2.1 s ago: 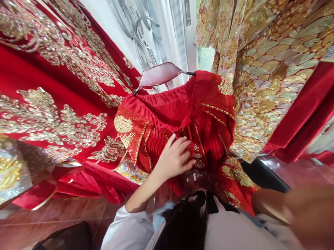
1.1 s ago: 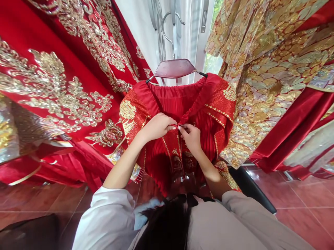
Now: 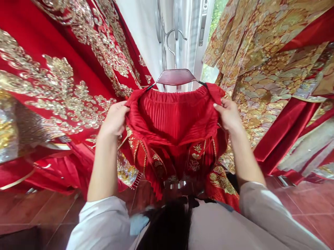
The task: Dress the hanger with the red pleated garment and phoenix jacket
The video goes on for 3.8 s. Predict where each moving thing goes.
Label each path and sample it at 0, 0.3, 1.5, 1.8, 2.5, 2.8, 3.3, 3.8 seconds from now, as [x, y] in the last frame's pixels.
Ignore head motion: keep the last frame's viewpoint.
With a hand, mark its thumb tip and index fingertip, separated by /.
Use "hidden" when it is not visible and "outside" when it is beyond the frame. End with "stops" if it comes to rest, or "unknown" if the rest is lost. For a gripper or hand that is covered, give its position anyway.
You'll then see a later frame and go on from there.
red pleated garment with gold embroidery: [173, 135] [176, 133] [177, 154] [177, 148] [172, 143] [177, 142] [185, 136] hidden
left hand: [135, 110]/[140, 108] [115, 100]/[113, 100] [136, 136]/[135, 138] [132, 125]/[134, 126] [126, 85]/[127, 72] [197, 96]/[195, 94] [210, 83]/[203, 87] [200, 81]/[200, 83]
right hand: [212, 105]/[209, 105] [231, 90]/[231, 91] [240, 95]/[230, 107] [241, 91]/[242, 100] [227, 95]/[229, 105] [229, 95]/[223, 107] [232, 103]/[229, 89] unknown

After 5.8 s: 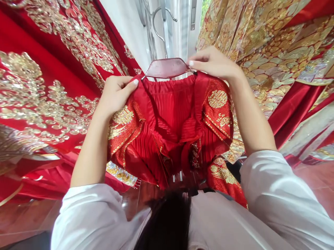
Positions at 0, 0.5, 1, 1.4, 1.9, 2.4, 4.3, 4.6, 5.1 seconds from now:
red pleated garment with gold embroidery: [173, 128] [173, 125] [173, 125] [176, 125] [181, 125] [184, 122] [172, 127] [172, 127] [172, 120]
maroon hanger with metal hook: hidden [166, 68] [166, 68] [166, 68] [156, 68] [158, 68] [168, 66] stops
left hand: [139, 79]/[140, 92] [136, 80]/[136, 90] [139, 101]/[136, 96] [161, 116]/[155, 103] [195, 69]/[188, 70] [195, 71]/[187, 70] [121, 67]/[137, 91] [128, 70]/[132, 94] [157, 141]/[155, 143]

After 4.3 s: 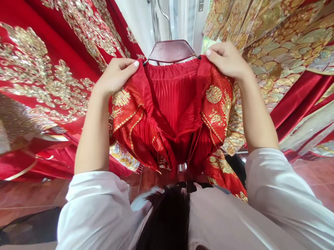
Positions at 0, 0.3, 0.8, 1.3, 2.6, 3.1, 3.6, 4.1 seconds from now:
red pleated garment with gold embroidery: [173, 115] [173, 116] [175, 109] [174, 107] [174, 108] stops
left hand: [125, 46]/[140, 75] [132, 52]/[135, 80] [159, 128]/[157, 131] [170, 140]/[167, 146] [180, 155]/[180, 153] [180, 155]/[183, 159] [180, 156]/[182, 160] unknown
right hand: [201, 59]/[210, 68] [206, 56]/[208, 72] [196, 123]/[200, 130] [181, 127]/[187, 135] [181, 152]/[182, 154] [182, 152]/[182, 154] [183, 152]/[181, 153] [181, 152]/[182, 156]

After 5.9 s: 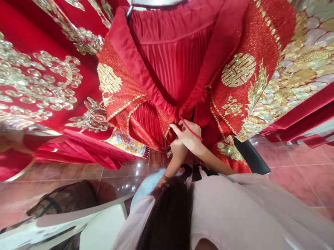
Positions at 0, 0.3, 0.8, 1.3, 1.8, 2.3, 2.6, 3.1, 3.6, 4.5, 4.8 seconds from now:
red pleated garment with gold embroidery: [180, 83] [179, 84] [177, 85] [177, 85] [177, 87] [178, 88] [175, 88] [177, 87] [179, 86] [180, 92] [179, 97]
right hand: [172, 124]/[178, 128] [179, 135]/[180, 139] [183, 124]/[183, 123] [177, 130]/[176, 132] [178, 132]/[176, 134] [177, 134]/[178, 137] [177, 137]/[177, 138] [179, 136]/[179, 137] [185, 133]/[186, 136] [223, 90]/[219, 96] [200, 93]/[198, 91]

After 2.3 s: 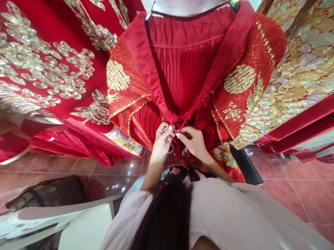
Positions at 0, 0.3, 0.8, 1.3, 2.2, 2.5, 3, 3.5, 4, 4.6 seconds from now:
red pleated garment with gold embroidery: [183, 90] [180, 90] [181, 90] [184, 89] [185, 95] [183, 99] [184, 99] [187, 99] [183, 100] [185, 105]
left hand: [173, 128]/[167, 126] [165, 130]/[161, 128] [166, 129]/[164, 125] [159, 139]/[153, 134] [134, 98]/[134, 107] [174, 104]/[167, 104] [179, 101]/[178, 103] [179, 89]/[173, 91] [152, 83]/[151, 88] unknown
right hand: [177, 134]/[178, 137] [177, 137]/[176, 138] [178, 136]/[179, 138] [186, 133]/[186, 137] [224, 97]/[220, 102] [203, 98]/[201, 96] [197, 94]/[194, 97] [199, 85]/[205, 85] [208, 92]/[210, 92] [197, 64]/[186, 58]

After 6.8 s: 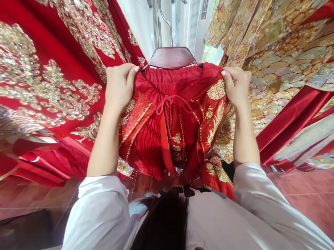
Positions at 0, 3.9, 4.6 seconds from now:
red pleated garment with gold embroidery: [172, 118] [178, 111] [178, 111]
red and gold phoenix jacket: [217, 174] [237, 169] [219, 170]
left hand: [141, 64]/[137, 80] [221, 175]/[232, 150] [197, 165]/[206, 167]
right hand: [221, 71]/[218, 82] [224, 184]/[223, 171] [219, 171]/[209, 163]

